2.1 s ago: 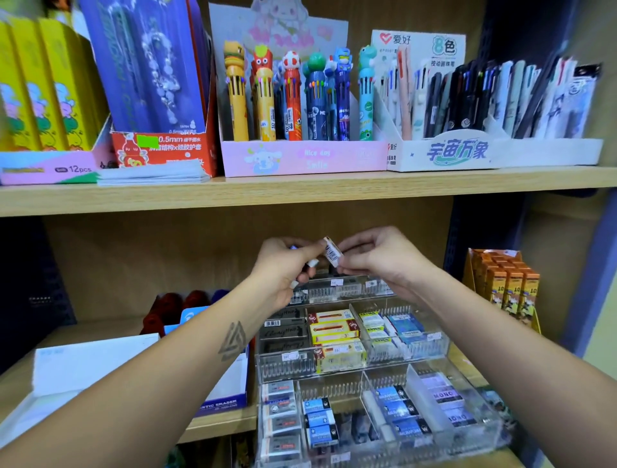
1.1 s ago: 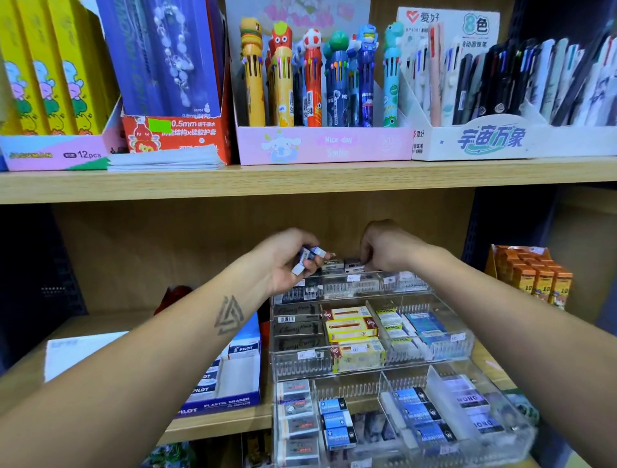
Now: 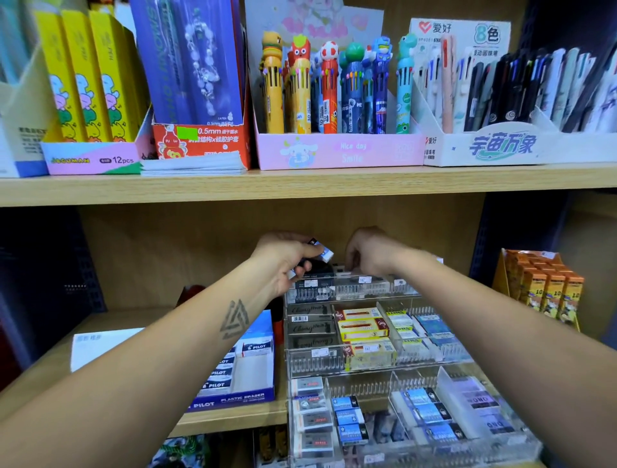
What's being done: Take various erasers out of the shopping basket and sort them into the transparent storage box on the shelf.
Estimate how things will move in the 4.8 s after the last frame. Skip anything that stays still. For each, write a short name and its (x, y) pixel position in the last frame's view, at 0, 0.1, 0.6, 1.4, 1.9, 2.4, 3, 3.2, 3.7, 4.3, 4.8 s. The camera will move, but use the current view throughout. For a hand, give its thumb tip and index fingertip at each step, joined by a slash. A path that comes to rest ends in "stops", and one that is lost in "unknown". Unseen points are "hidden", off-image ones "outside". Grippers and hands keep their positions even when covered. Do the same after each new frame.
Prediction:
blue and black sleeved eraser: (322, 252) (322, 252) (354, 295) hidden hidden hidden hidden hidden hidden hidden hidden
blue and black sleeved eraser: hidden hidden hidden (348, 358) (358, 367) (360, 378) (374, 407) (379, 417) hidden hidden hidden
blue and black sleeved eraser: hidden hidden hidden (308, 390) (302, 393) (295, 396) (340, 407) (339, 403) (376, 413) hidden hidden
left hand: (323, 254)/(315, 244) (322, 253)/(313, 245) (355, 294)/(346, 279) (360, 368)/(367, 369) (351, 381)/(344, 382) (340, 376)/(344, 382) (327, 406)/(351, 372) (331, 394)/(350, 361) (346, 401)/(364, 398) (359, 441)/(333, 448) outside
right hand: (358, 269)/(348, 267) (353, 270)/(345, 269) (364, 304)/(348, 288) (389, 393)/(387, 392) (375, 383)/(357, 353) (363, 397)/(355, 373) (383, 412)/(375, 399) (377, 400)/(365, 390) (396, 427)/(387, 402) (389, 421)/(383, 416) outside

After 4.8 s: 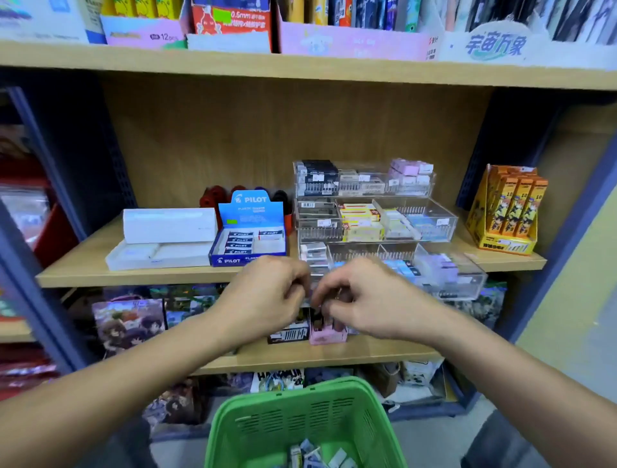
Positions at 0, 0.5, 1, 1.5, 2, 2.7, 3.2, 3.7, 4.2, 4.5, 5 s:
pale blue eraser with black label: hidden hidden hidden hidden hidden hidden hidden hidden outside outside (283, 438)
Pilot plastic eraser: hidden hidden hidden hidden hidden hidden hidden hidden hidden (285, 450) (291, 411)
left hand: (291, 302)/(300, 308) (281, 445)/(279, 443) outside outside outside outside outside/(295, 460) outside/(298, 460) outside/(301, 466) outside/(301, 456) (300, 432)/(300, 423)
right hand: (330, 316)/(308, 320) (315, 445)/(308, 444) outside/(334, 464) outside outside outside/(294, 467) outside outside/(298, 463) outside/(290, 450) (298, 459)/(301, 448) (323, 428)/(315, 415)

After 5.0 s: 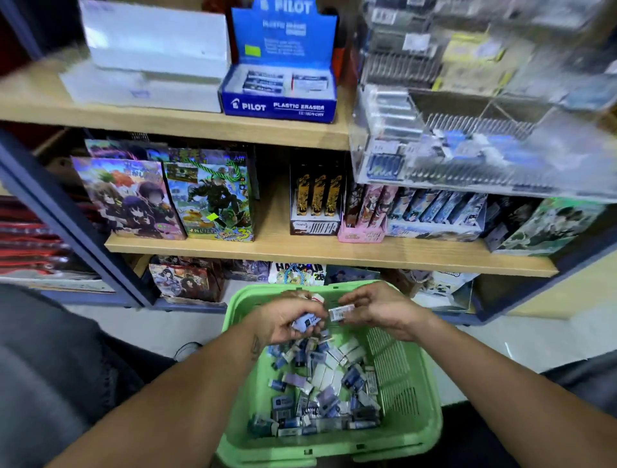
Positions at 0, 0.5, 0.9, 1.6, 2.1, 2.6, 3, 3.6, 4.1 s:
grey sleeved eraser: (341, 312) (363, 224) (464, 33) outside outside hidden hidden hidden hidden
pale blue eraser with black label: (306, 322) (295, 246) (348, 63) outside outside outside outside outside outside
Pilot plastic eraser: (316, 299) (330, 203) outside outside outside outside outside outside outside
small white eraser: hidden (297, 195) outside hidden hidden hidden hidden outside outside
left hand: (326, 320)/(325, 311) (344, 246)/(351, 218) (419, 52)/outside outside outside outside outside outside outside
right hand: (350, 320)/(342, 306) (367, 239)/(363, 214) (448, 75)/(463, 21) outside outside outside outside outside outside

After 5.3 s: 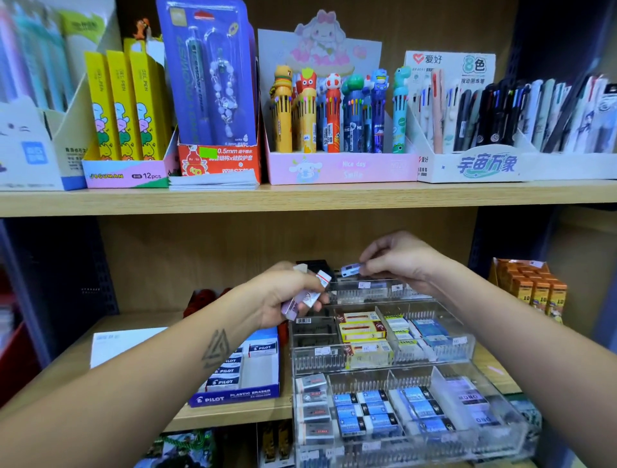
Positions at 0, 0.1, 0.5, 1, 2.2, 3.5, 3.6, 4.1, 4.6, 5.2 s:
pale blue eraser with black label: (352, 269) (355, 271) (346, 279) (349, 283) hidden hidden hidden hidden hidden hidden
Pilot plastic eraser: (317, 287) (310, 282) (313, 276) (314, 276) (322, 277) (372, 295) (372, 292) (322, 308) (239, 333) (250, 343)
small white eraser: (300, 268) (294, 265) (296, 260) (298, 261) (304, 262) (322, 285) (324, 284) (288, 296) (204, 326) (211, 359)
purple sleeved eraser: (291, 308) (287, 303) (294, 299) (296, 299) (302, 299) (318, 336) (325, 336) (274, 352) (180, 380) (178, 378)
left hand: (321, 292)/(321, 285) (314, 284)/(311, 281) (316, 278)/(311, 276) (318, 280)/(313, 275) (324, 281)/(318, 275) (365, 311)/(354, 300) (369, 309)/(355, 299) (317, 334)/(316, 324) (212, 358)/(225, 355) (195, 371)/(196, 381)
right hand: (362, 276)/(361, 266) (363, 279)/(364, 269) (352, 278)/(352, 275) (364, 275)/(356, 273) (375, 265)/(372, 267) (386, 314)/(383, 299) (381, 305)/(386, 300) (320, 316)/(307, 306) (242, 344)/(233, 328) (251, 347)/(244, 337)

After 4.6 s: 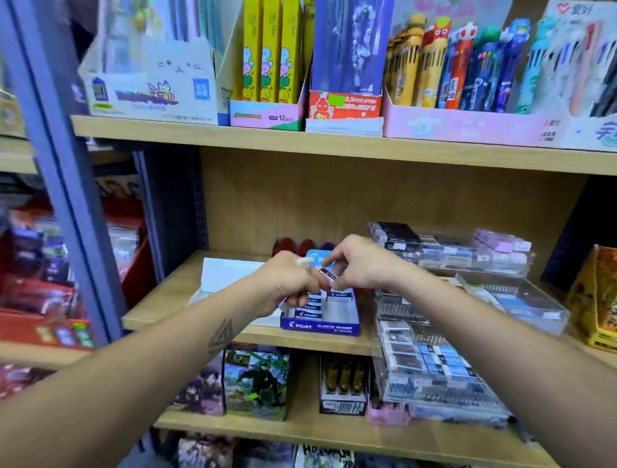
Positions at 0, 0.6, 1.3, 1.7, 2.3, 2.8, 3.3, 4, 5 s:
Pilot plastic eraser: (328, 275) (333, 287) (339, 300) stops
small white eraser: (304, 262) (302, 294) (334, 262) (398, 250) (457, 231) (432, 239) hidden hidden hidden
purple sleeved eraser: (282, 303) (283, 300) (283, 297) (338, 270) hidden hidden (402, 238) (459, 265) (564, 374)
left hand: (309, 290)/(319, 290) (288, 301)/(289, 309) (336, 288)/(333, 289) (390, 252)/(385, 245) (413, 238)/(422, 244) (407, 239)/(423, 244) (406, 205)/(416, 215) (449, 268)/(446, 257) (528, 368)/(506, 377)
right hand: (334, 283)/(324, 270) (334, 291)/(326, 282) (342, 258)/(342, 252) (408, 260)/(408, 250) (464, 235)/(462, 229) (429, 238)/(429, 235) (420, 246)/(421, 233) (474, 288)/(476, 272) (578, 380)/(577, 368)

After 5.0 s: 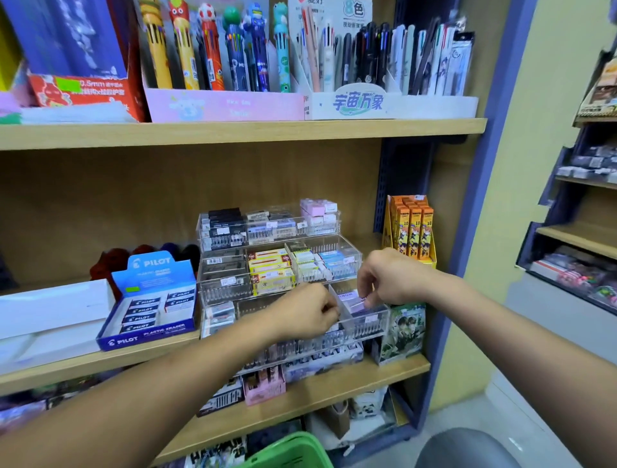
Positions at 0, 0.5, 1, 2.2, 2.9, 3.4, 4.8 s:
left hand: (332, 308)/(320, 321) (328, 308)/(316, 320) (326, 308)/(319, 320) outside outside outside outside
right hand: (365, 305)/(364, 296) (369, 311)/(365, 302) (371, 305)/(362, 309) outside outside outside outside

